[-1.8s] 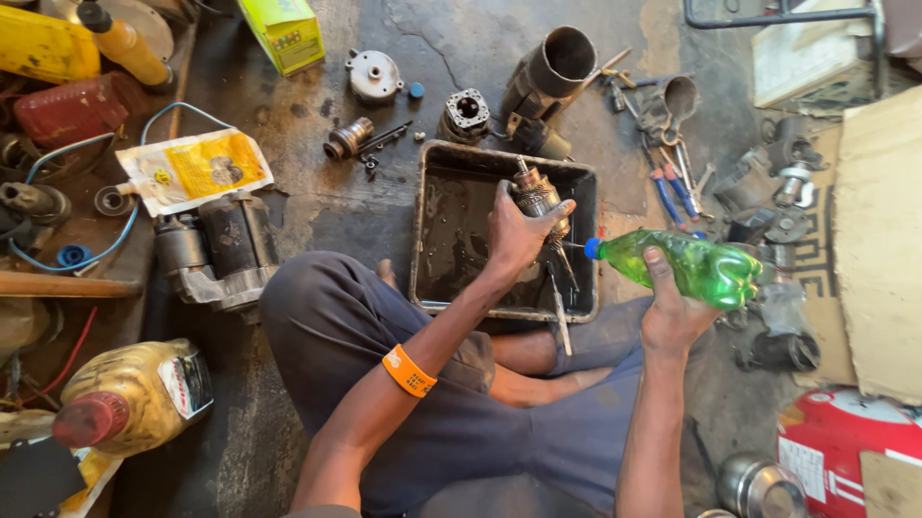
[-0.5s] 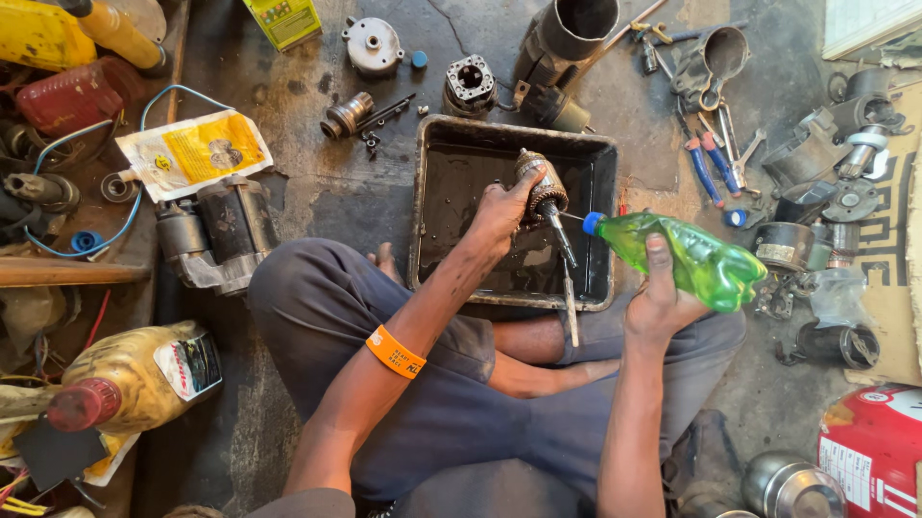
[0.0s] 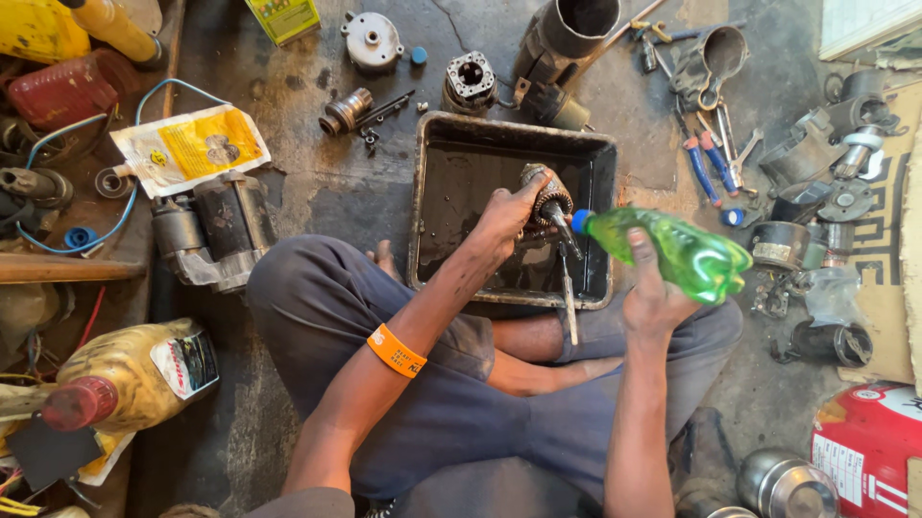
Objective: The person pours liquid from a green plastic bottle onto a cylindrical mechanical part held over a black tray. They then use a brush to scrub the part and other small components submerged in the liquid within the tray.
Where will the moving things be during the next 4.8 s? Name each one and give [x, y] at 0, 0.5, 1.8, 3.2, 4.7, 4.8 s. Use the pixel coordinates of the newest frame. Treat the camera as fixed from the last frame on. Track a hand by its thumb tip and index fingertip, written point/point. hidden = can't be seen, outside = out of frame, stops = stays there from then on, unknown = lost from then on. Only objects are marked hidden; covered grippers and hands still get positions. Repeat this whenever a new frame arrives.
green plastic bottle with blue cap: [666, 249] [675, 245] [661, 243] [765, 279] [664, 291] [663, 292]
cylindrical motor armature with shaft: [547, 199] [547, 190] [546, 169] [554, 138] [534, 150] [534, 152]
left hand: [547, 170]/[553, 200] [560, 176]/[554, 194] [572, 181]/[525, 160] [588, 153]/[543, 124] [564, 149]/[545, 132] [566, 151]/[542, 136]
right hand: [640, 234]/[677, 223] [639, 228]/[664, 212] [628, 235]/[653, 225] [792, 278]/[747, 259] [633, 280]/[659, 272] [632, 279]/[658, 273]

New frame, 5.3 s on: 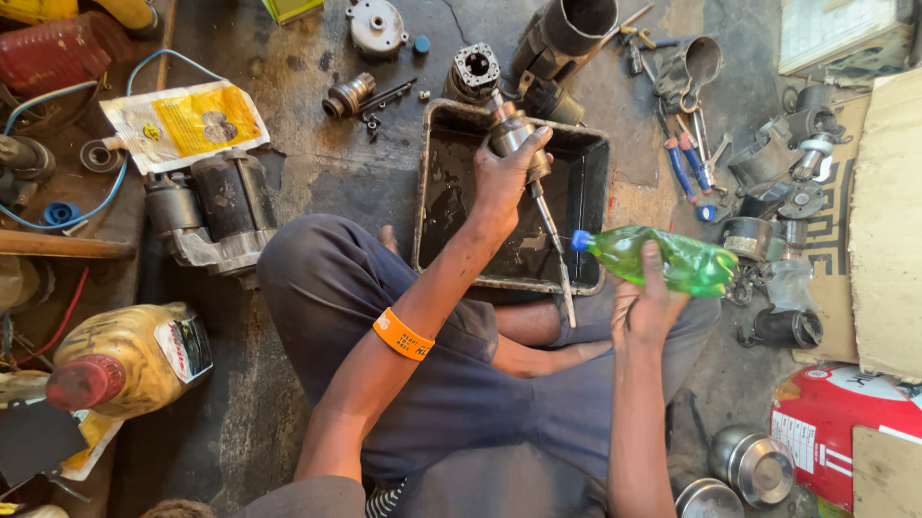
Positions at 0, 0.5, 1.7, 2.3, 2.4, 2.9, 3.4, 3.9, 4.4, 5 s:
green plastic bottle with blue cap: [658, 259] [681, 279] [657, 282] [666, 252] [667, 250] [679, 246] [702, 243] [746, 214] [764, 201] [752, 207]
cylindrical motor armature with shaft: [519, 144] [521, 156] [524, 153] [534, 160] [536, 160] [551, 169] [566, 184] stops
left hand: [547, 133]/[529, 123] [546, 138]/[533, 138] [539, 134]/[522, 152] [555, 144]/[545, 142] [555, 143]/[547, 145] [568, 153]/[564, 156] [565, 158]/[578, 157] [566, 170]/[582, 160] [569, 169]/[592, 178] [596, 196]/[580, 175]
right hand: [651, 253]/[661, 245] [673, 272]/[685, 262] [635, 268]/[668, 261] [644, 237]/[678, 232] [645, 238]/[678, 234] [657, 234]/[685, 230] [676, 229]/[718, 218] [723, 195]/[763, 180] [740, 184]/[775, 172] [725, 190]/[760, 174]

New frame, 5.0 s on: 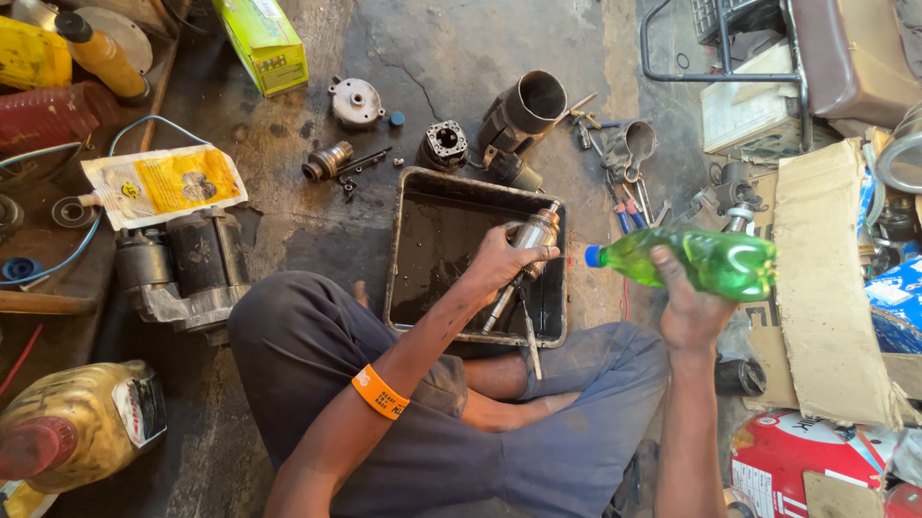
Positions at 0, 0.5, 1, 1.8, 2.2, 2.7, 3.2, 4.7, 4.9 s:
green plastic bottle with blue cap: [687, 263] [708, 255] [726, 237] [723, 249] [715, 245] [636, 278] [737, 303] [745, 260] [752, 258]
cylindrical motor armature with shaft: [533, 243] [540, 235] [540, 242] [531, 242] [532, 234] [529, 222] [534, 231] [544, 241] [548, 242]
left hand: [554, 253]/[539, 233] [553, 254]/[539, 224] [568, 260]/[552, 238] [540, 233]/[546, 250] [549, 241]/[538, 239] [546, 249]/[517, 201] [546, 221]/[546, 233] [551, 271]/[545, 223] [552, 271]/[551, 222]
right hand: [663, 249]/[691, 234] [681, 241]/[720, 222] [697, 222]/[736, 213] [702, 243]/[738, 231] [687, 229]/[699, 221] [651, 261]/[630, 255] [728, 292]/[734, 281] [720, 248]/[734, 237] [722, 245]/[742, 230]

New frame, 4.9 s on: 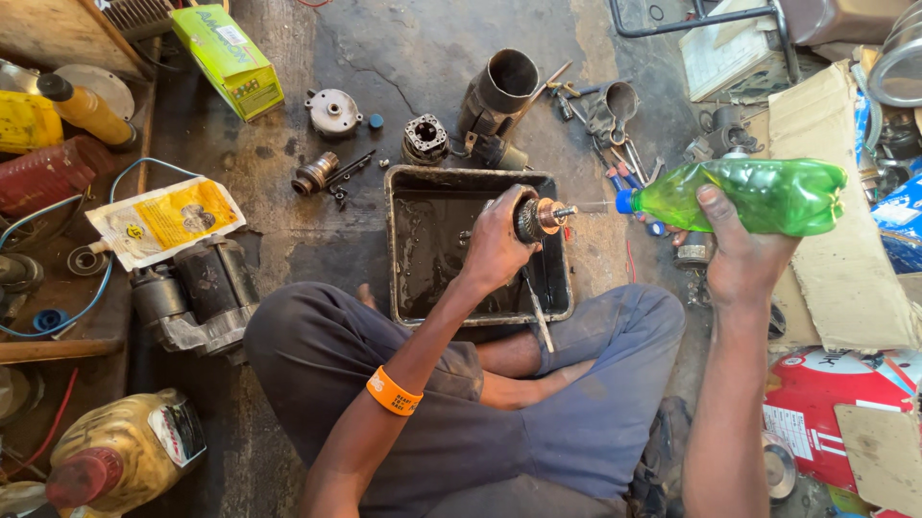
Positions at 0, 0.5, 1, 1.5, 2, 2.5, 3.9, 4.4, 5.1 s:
green plastic bottle with blue cap: [736, 197] [699, 196] [678, 194] [684, 212] [697, 212] [683, 245] [649, 193] [647, 186] [611, 213]
cylindrical motor armature with shaft: [534, 217] [533, 220] [530, 221] [515, 226] [508, 233] [494, 224] [515, 229] [502, 230] [464, 213]
left hand: [545, 245]/[534, 196] [541, 245]/[531, 198] [537, 247]/[529, 198] [537, 217]/[514, 219] [505, 208]/[516, 235] [486, 201]/[498, 222] [495, 205]/[510, 210] [518, 224]/[498, 214] [522, 224]/[495, 179]
right hand: [703, 189]/[723, 170] [670, 192]/[685, 178] [647, 192]/[664, 177] [657, 212]/[668, 197] [664, 213]/[684, 195] [651, 247]/[665, 227] [614, 195]/[635, 183] [618, 186]/[648, 156] [620, 207]/[601, 212]

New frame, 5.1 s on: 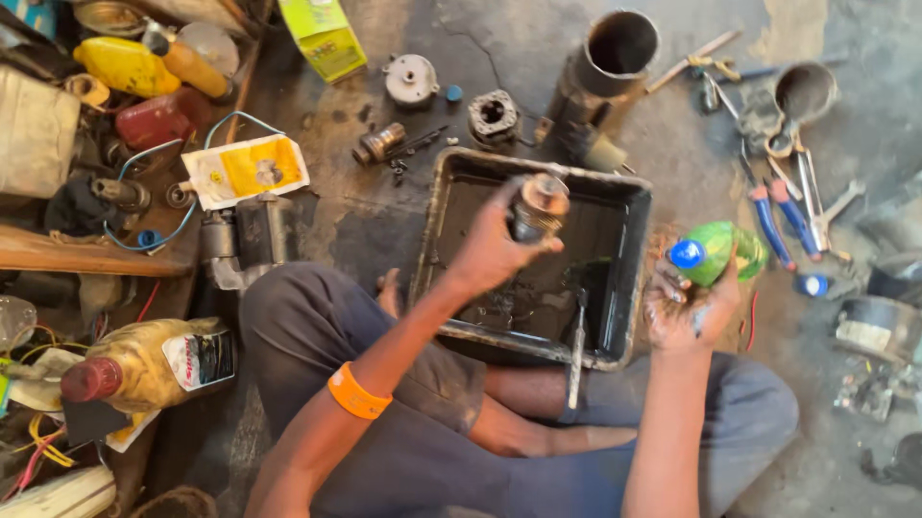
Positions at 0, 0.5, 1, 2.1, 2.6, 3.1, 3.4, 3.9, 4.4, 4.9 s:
green plastic bottle with blue cap: [719, 255] [710, 254] [700, 252] [832, 288] [905, 357] outside [903, 513] [875, 509] [865, 517] [856, 503]
cylindrical motor armature with shaft: [537, 210] [508, 205] [405, 166] [390, 174] [418, 190] stops
gray cast metal motor housing: [791, 105] [791, 105] [791, 105] [791, 105] [791, 105] [791, 105] [810, 105] [790, 83] [803, 116] [734, 173]
left hand: [565, 246]/[549, 186] [542, 242]/[508, 166] [417, 187]/[391, 136] [422, 166]/[415, 148] [521, 264]/[526, 244] [812, 214]/[774, 150] [824, 157]/[765, 131] [750, 104]/[746, 58] [771, 154]/[753, 114] [681, 206]/[684, 169]
right hand: [737, 249]/[703, 250] [729, 245]/[683, 243] [721, 243]/[681, 241] [848, 292]/[804, 270] [886, 361]/[869, 334] [894, 465]/[891, 461] [881, 517]/[880, 503] [857, 514]/[851, 482] [838, 506]/[831, 471] outside/[831, 481]

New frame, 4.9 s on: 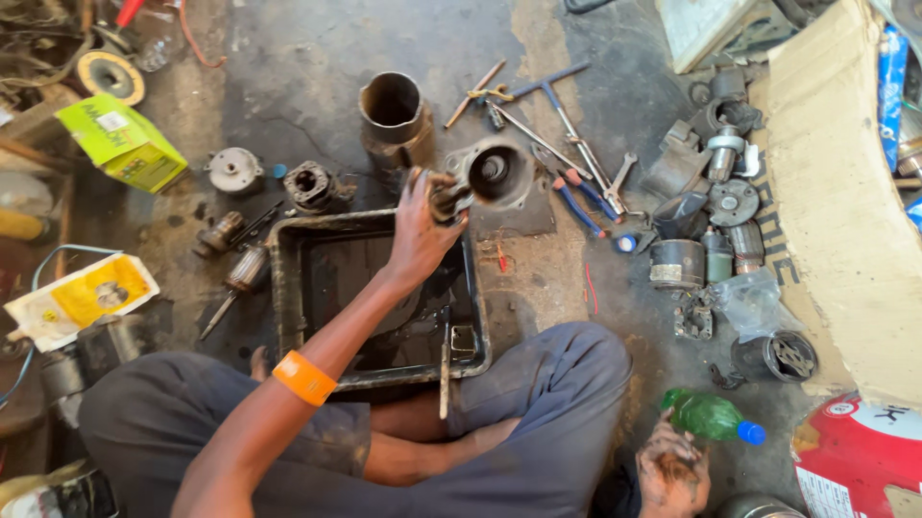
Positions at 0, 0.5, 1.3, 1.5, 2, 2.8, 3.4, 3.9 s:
green plastic bottle with blue cap: [709, 417] [691, 433] stops
gray cast metal motor housing: [487, 176] [417, 259] [406, 261] [367, 232] [371, 279] [410, 323] [559, 206] [542, 210]
small dark metal component: hidden hidden hidden hidden hidden [359, 300] [326, 236] [380, 266]
left hand: [466, 214]/[449, 182] [386, 291]/[371, 257] [376, 292]/[360, 246] [344, 266]/[317, 223] [332, 298]/[324, 261] [352, 323]/[366, 282] [342, 231]/[330, 215] [392, 274]/[383, 270]
right hand: [712, 433]/[688, 406] [647, 383]/[630, 374] [465, 284]/[467, 271] [442, 298]/[444, 292] [419, 334]/[440, 287] [372, 371]/[409, 282] [525, 218]/[577, 180] [497, 103]/[503, 68]

